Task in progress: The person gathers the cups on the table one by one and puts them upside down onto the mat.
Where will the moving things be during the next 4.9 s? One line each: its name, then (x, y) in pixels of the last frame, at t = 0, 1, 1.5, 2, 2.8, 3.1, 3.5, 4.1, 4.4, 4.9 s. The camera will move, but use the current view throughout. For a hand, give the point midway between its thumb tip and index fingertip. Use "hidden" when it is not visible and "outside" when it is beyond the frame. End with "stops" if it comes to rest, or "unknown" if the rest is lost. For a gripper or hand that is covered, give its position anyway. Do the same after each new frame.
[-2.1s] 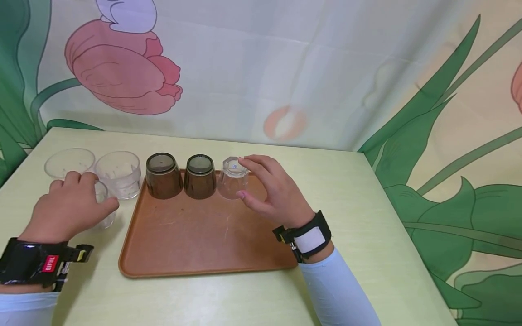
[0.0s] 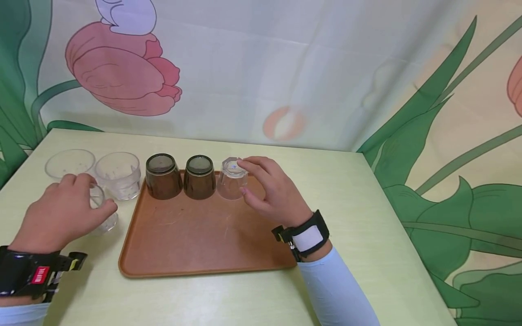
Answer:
clear plastic cup: (99, 208) (116, 198) (134, 195) (147, 190) (171, 186) (180, 187) (191, 186) (206, 188) (210, 189) (213, 190)
left hand: (114, 191) (129, 181) (144, 177) (151, 173) (172, 172) (179, 174) (189, 174) (198, 175) (200, 177) (203, 178)
right hand: (237, 174) (237, 174) (237, 174) (237, 175) (235, 178) (232, 180) (230, 183) (225, 187) (223, 190) (222, 191)

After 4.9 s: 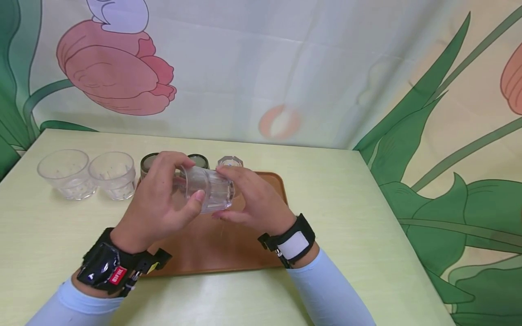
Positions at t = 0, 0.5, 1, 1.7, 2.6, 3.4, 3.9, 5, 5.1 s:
left hand: (197, 177) (200, 177) (200, 175) (197, 175) (197, 176) (178, 174) (158, 186) (150, 204) (151, 204)

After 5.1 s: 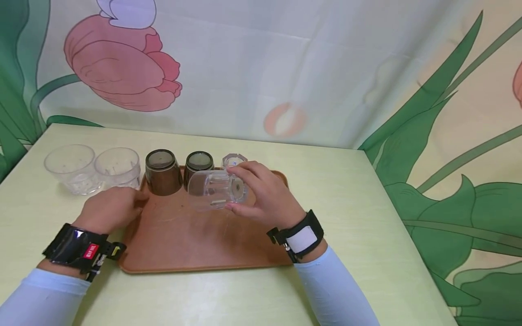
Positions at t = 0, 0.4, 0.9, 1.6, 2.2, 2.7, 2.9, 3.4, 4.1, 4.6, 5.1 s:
clear plastic cup: (216, 189) (219, 189) (220, 191) (225, 194) (230, 200) (231, 203) stops
left hand: (155, 200) (154, 202) (148, 206) (147, 207) (146, 208) (146, 208) (146, 208) (146, 208) (148, 207) (151, 205) (167, 192)
right hand: (226, 185) (227, 184) (228, 184) (227, 185) (227, 189) (227, 191) (227, 192) (226, 193) (228, 183) (230, 180) (234, 178)

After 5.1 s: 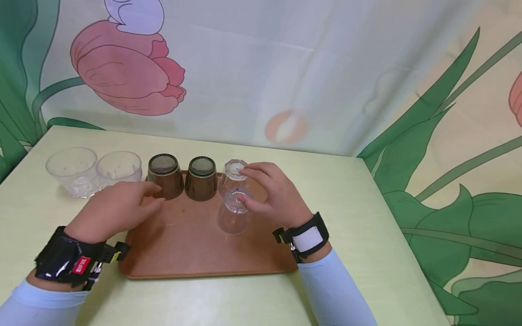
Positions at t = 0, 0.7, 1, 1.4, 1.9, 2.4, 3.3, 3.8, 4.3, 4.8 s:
left hand: (170, 196) (206, 174) (209, 176) (207, 176) (192, 166) (171, 162) (151, 164) stops

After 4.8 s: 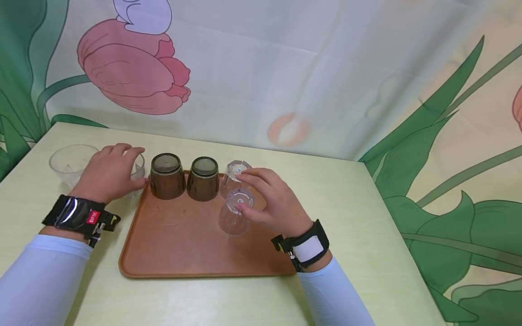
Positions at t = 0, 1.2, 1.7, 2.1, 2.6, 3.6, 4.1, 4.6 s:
clear plastic cup: (126, 171) (126, 173) (125, 174) (127, 172) (133, 174) (142, 179) (149, 182) (158, 184)
left hand: (152, 166) (151, 168) (149, 166) (150, 165) (154, 166) (163, 169) (169, 172) (174, 174)
right hand: (235, 188) (236, 188) (236, 188) (236, 187) (235, 187) (230, 191) (227, 192) (224, 195)

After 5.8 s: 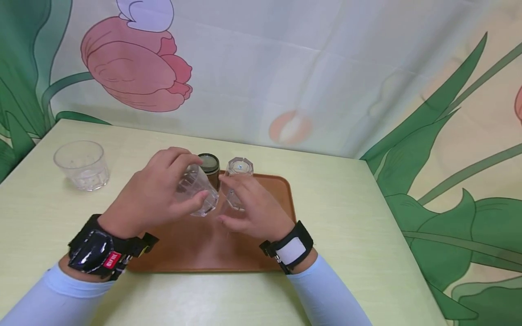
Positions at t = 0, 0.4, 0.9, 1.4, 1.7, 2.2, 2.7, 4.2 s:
clear plastic cup: (197, 189) (205, 194) (214, 195) (218, 193) (219, 192) (211, 187) stops
left hand: (204, 177) (213, 181) (219, 184) (222, 183) (221, 180) (187, 165) (159, 172) (157, 197)

